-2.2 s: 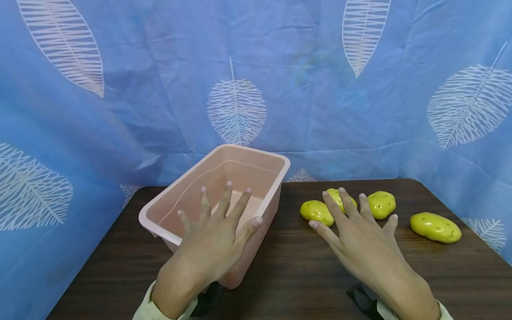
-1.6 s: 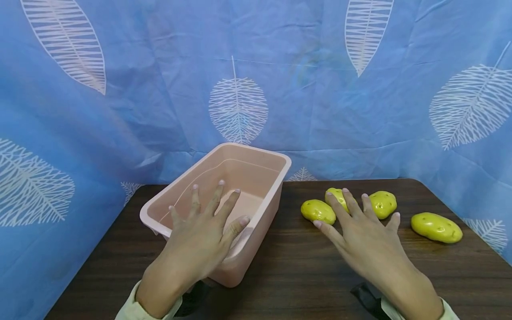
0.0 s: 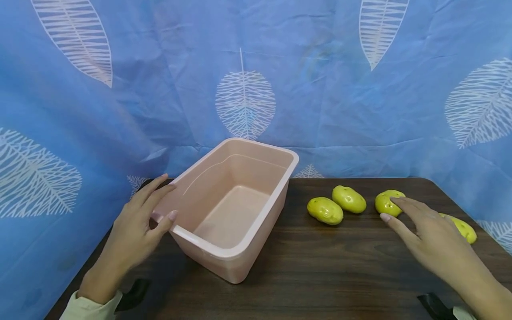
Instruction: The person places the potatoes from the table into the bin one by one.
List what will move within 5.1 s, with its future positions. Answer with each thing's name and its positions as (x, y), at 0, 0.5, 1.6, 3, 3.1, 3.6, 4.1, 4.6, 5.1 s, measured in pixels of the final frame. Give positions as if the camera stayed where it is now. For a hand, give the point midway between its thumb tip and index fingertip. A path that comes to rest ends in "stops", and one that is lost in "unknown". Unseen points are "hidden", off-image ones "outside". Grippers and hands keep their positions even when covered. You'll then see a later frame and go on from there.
long yellow potato: (456, 228) (456, 228) (456, 228) (440, 222) (438, 222) (437, 222) (439, 224) (439, 221) (429, 213)
left hand: (184, 199) (170, 205) (169, 208) stops
right hand: (394, 207) (413, 208) (427, 216) (444, 215) (443, 215) (442, 217) (443, 218) (445, 216) (433, 207)

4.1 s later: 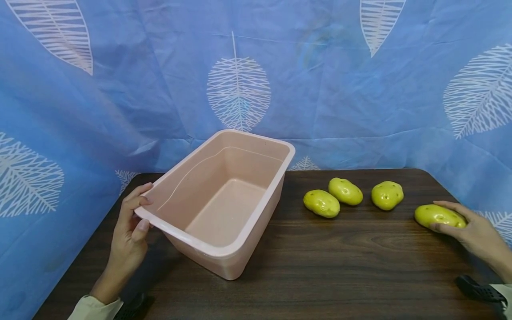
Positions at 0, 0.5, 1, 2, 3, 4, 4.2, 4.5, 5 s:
long yellow potato: (440, 218) (441, 216) (433, 208) (387, 188) (312, 172) (233, 166) (219, 164) (203, 164) (180, 164)
right hand: (439, 209) (442, 207) (430, 199) (386, 182) (310, 165) (235, 160) (222, 158) (208, 158) (186, 156)

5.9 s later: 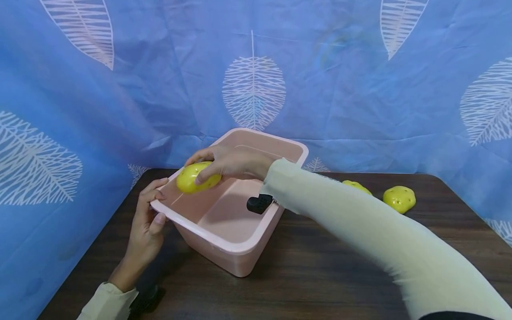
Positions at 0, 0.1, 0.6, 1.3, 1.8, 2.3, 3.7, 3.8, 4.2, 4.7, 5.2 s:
long yellow potato: (198, 177) (198, 181) (199, 190) (208, 227) stops
right hand: (196, 175) (195, 179) (198, 188) (201, 185) (197, 177) (207, 163) (283, 143) (291, 143) (318, 140) (356, 153) (386, 169)

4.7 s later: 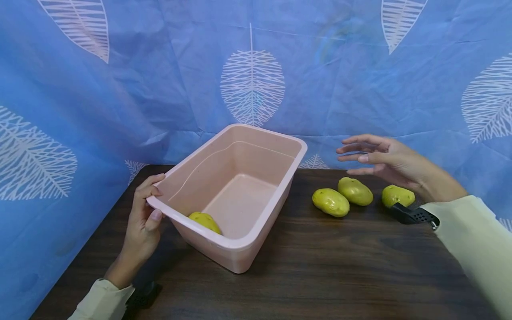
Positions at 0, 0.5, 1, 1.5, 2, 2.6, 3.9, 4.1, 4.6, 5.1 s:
plump yellow potato: (398, 197) (398, 197) (398, 197) (398, 197) (398, 197) (397, 196) (404, 194) (405, 191) (401, 186) (395, 178)
right hand: (356, 150) (386, 166) (410, 181) (414, 184) (411, 185) (398, 184) (403, 182) (404, 180) (396, 176) (391, 168)

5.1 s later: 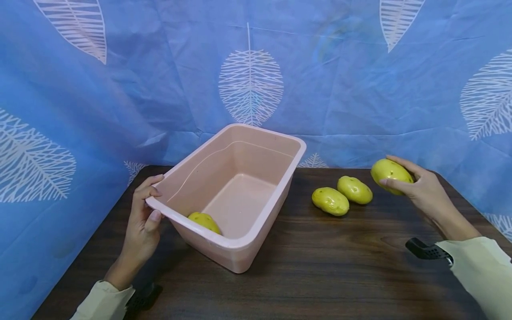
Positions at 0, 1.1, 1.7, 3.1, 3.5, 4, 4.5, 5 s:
plump yellow potato: (392, 176) (377, 163) (351, 151) (287, 142) (272, 138) (254, 135) (237, 134) (223, 143)
right hand: (390, 167) (374, 154) (346, 143) (282, 137) (267, 131) (248, 127) (230, 126) (216, 137)

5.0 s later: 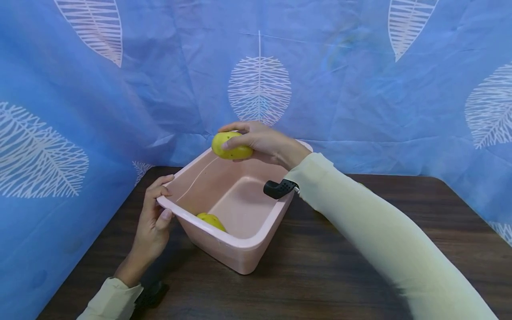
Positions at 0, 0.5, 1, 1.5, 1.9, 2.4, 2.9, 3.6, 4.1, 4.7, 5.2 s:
plump yellow potato: (233, 146) (223, 152) (220, 163) (219, 171) (222, 174) (224, 174) (251, 219) stops
right hand: (226, 139) (217, 146) (214, 158) (213, 169) (216, 172) (218, 171) (219, 165) (217, 155) (233, 143) (268, 141) (303, 140)

